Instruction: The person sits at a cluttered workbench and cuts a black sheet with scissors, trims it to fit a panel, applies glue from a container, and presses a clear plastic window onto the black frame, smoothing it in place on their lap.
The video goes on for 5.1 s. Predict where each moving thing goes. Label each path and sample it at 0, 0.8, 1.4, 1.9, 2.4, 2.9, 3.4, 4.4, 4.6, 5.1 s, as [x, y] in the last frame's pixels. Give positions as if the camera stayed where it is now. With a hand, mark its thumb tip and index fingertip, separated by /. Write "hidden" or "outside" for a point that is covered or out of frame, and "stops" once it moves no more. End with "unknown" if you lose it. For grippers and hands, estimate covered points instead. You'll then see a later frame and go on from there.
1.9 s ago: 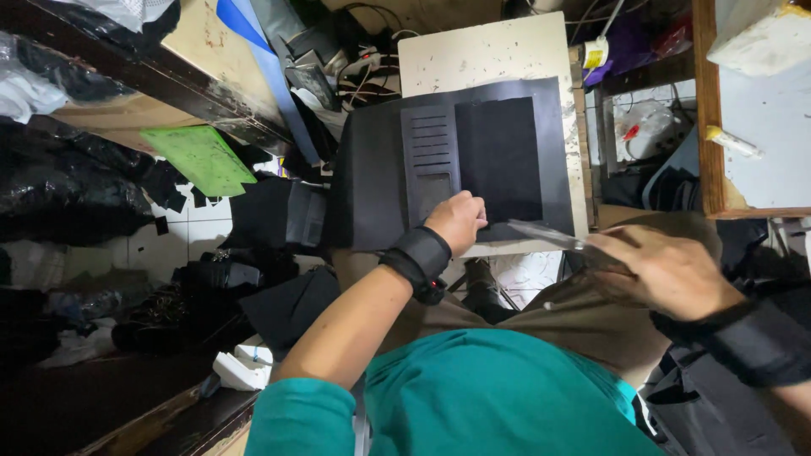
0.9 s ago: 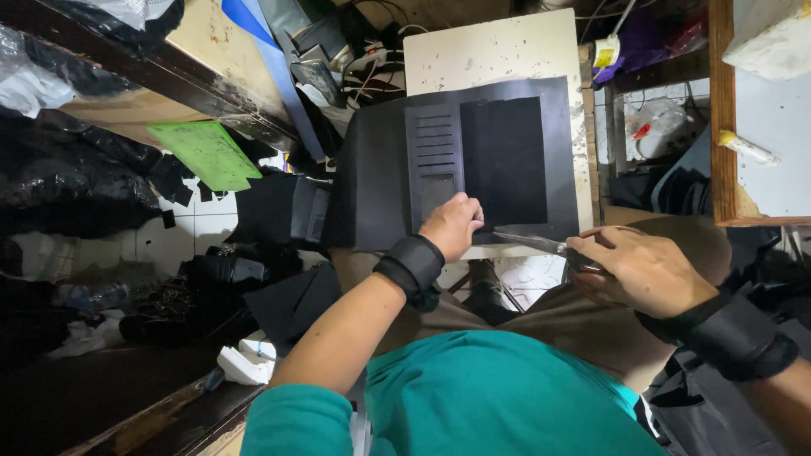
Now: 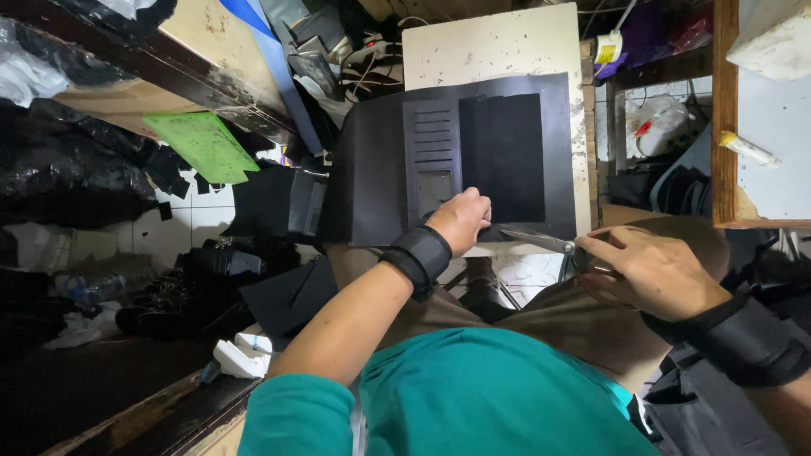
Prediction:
scissors with red-brown handles: [569, 248] [568, 242] [552, 244] [583, 241] [575, 249] [555, 247] [582, 219] [540, 153] stops
left hand: [487, 220]/[482, 223] [490, 220]/[483, 223] [491, 220]/[484, 225] [488, 229]/[495, 219] [488, 221]/[488, 227] [489, 218]/[486, 223] [445, 173]/[455, 177] [488, 118]/[483, 119] stops
right hand: [585, 279]/[581, 244] [583, 272]/[576, 239] [565, 271]/[561, 236] [596, 275]/[590, 233] [593, 283]/[585, 241] [568, 280]/[564, 237] [585, 250]/[583, 211] [547, 183]/[545, 143] stops

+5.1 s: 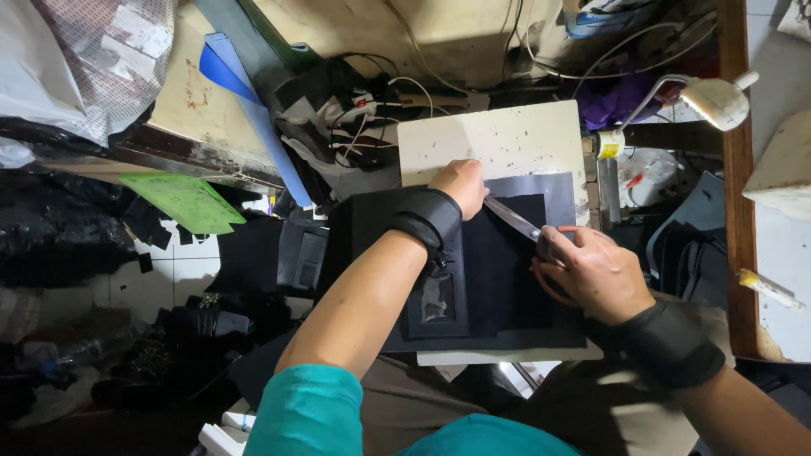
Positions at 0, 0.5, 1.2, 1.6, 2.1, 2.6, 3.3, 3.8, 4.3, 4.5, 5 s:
scissors with red-brown handles: [540, 237] [551, 230] [547, 231] [546, 238] [545, 235] [542, 237] [564, 218] [594, 238] [749, 264] outside outside
black sheet with card-slot panel: [465, 266] [465, 266] [465, 266] [465, 266] [465, 266] [465, 266] [459, 269] [466, 275] [466, 260] [455, 265] [445, 267]
left hand: [486, 191]/[475, 188] [477, 186]/[471, 192] [477, 186]/[471, 188] [482, 193]/[477, 194] [478, 191]/[473, 191] [434, 204]/[428, 198] [421, 261]/[399, 228] [423, 257]/[418, 197] [420, 223]/[427, 176] [399, 238]/[398, 196] [388, 249]/[381, 217]
right hand: [541, 268]/[539, 227] [551, 265]/[553, 225] [544, 263]/[544, 224] [550, 263]/[548, 227] [550, 265]/[548, 228] [547, 270]/[547, 230] [561, 242]/[572, 207] [591, 268]/[605, 231] [751, 313]/[778, 253] outside outside

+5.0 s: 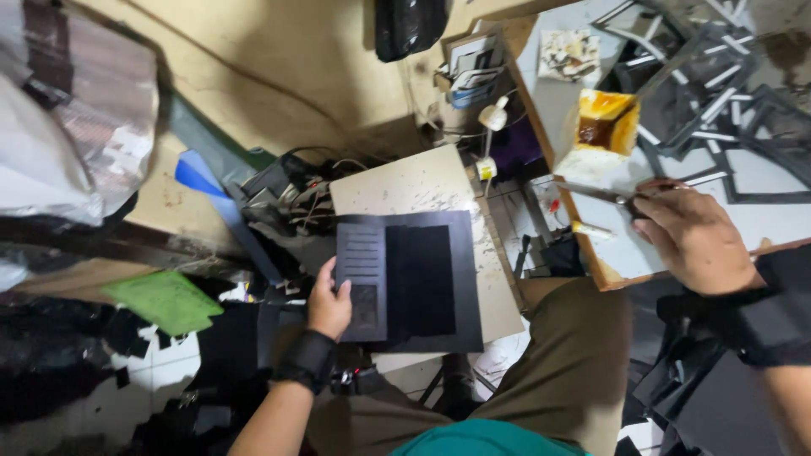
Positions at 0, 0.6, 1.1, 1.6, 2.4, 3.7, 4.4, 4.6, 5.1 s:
scissors with red-brown handles: [626, 201] [635, 185] stops
black sheet with card-slot panel: [390, 281] [394, 273] [399, 266] stops
small white glue applicator: [592, 231] [611, 204] [638, 109] [640, 102] [577, 162] [612, 116] [495, 206] [470, 206] [461, 206]
left hand: [346, 283]/[335, 258] [370, 273]/[360, 294] [457, 302]/[438, 280] [468, 264]/[461, 247] [571, 278]/[569, 281] [442, 288]/[465, 252] [437, 277]/[441, 260] stops
right hand: [636, 226]/[633, 200] [619, 215]/[624, 195] [633, 113]/[633, 104] [635, 111]/[637, 101] [581, 171]/[582, 157] [622, 106]/[610, 102] [507, 205]/[500, 195] [473, 208]/[470, 198] [465, 205]/[461, 199]

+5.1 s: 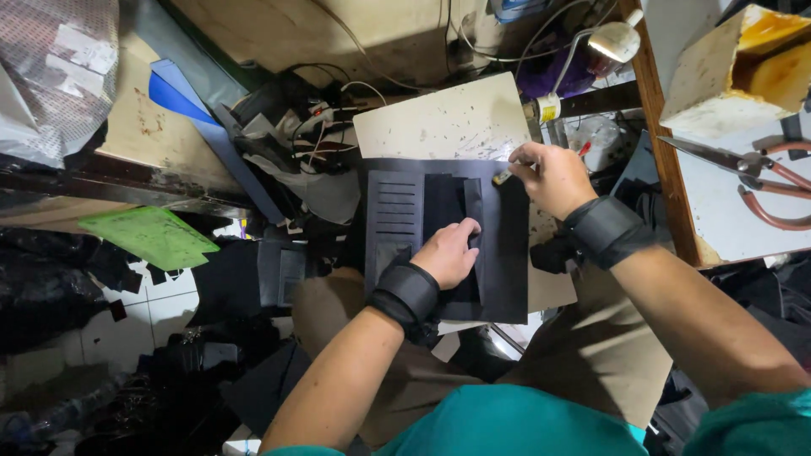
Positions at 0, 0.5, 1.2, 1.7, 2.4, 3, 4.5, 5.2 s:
black sheet with card-slot panel: [428, 236] [428, 236] [428, 236] [428, 236] [428, 236] [428, 236] [438, 225] [444, 224]
small white glue applicator: [511, 171] [506, 198] [501, 264] [522, 266] [561, 268] [694, 232] [709, 216] [704, 221]
left hand: [475, 251]/[477, 233] [474, 254]/[477, 233] [474, 254]/[475, 232] [472, 250]/[474, 230] [476, 261]/[475, 209] [481, 285]/[483, 187] [415, 187]/[413, 160] [408, 222]/[391, 179]
right hand: [514, 170]/[510, 161] [510, 196]/[506, 189] [513, 267]/[500, 258] [498, 298]/[499, 300] [573, 269]/[565, 264] [706, 240]/[712, 227] [724, 226]/[730, 208] [720, 230]/[721, 218]

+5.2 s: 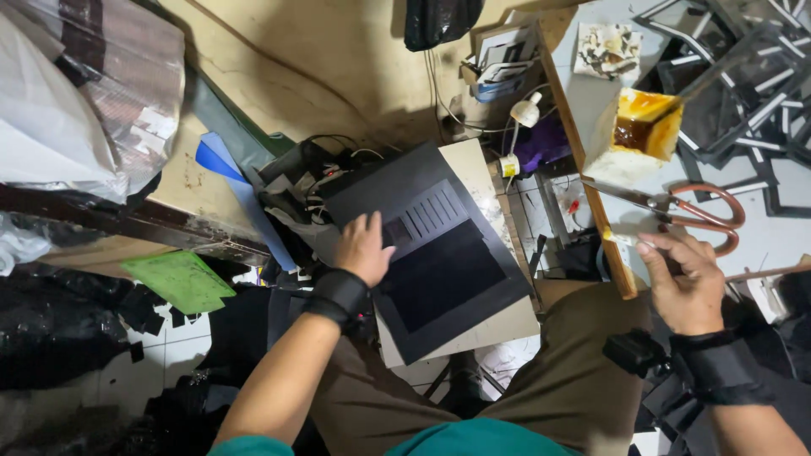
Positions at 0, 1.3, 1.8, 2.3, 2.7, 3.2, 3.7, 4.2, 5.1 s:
clear plastic window with black border: hidden hidden hidden hidden [712, 109] [703, 110] [737, 106] [798, 128] [409, 334]
left hand: [394, 249]/[380, 214] [468, 231]/[467, 226] [466, 238]/[465, 231] [434, 254]/[435, 262] [431, 286]/[404, 291] [423, 294]/[413, 299] [417, 301]/[407, 305] [429, 270]/[416, 291] [400, 305]/[403, 293]
right hand: [643, 247]/[643, 238] [630, 255]/[630, 243] [634, 254]/[637, 239] [691, 246]/[694, 230] [699, 169]/[725, 148] [662, 171]/[683, 153] [740, 134]/[755, 120] outside [435, 316]/[424, 304]

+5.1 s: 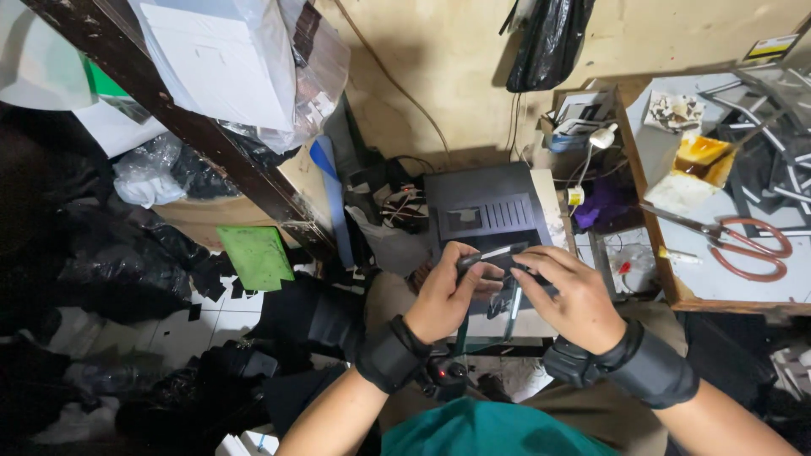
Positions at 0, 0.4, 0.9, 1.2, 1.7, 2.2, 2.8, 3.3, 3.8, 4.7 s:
clear plastic window with black border: [492, 289] [497, 289] [500, 288] [501, 285] [504, 281] [503, 283] [512, 283] [515, 285] [514, 284] [495, 255]
left hand: [485, 267]/[487, 261] [497, 274]/[498, 271] [498, 272]/[499, 273] [497, 270]/[501, 268] [502, 265]/[507, 266] [507, 270]/[511, 268] [511, 272]/[516, 269] [511, 269]/[518, 266] [512, 267]/[517, 265] [480, 221]/[482, 218]
right hand: [518, 276]/[511, 263] [510, 271]/[509, 260] [511, 271]/[509, 271] [514, 265]/[508, 261] [517, 265]/[511, 261] [521, 262]/[514, 263] [524, 267]/[519, 266] [529, 260]/[526, 257] [527, 264]/[522, 262] [531, 294]/[527, 269]

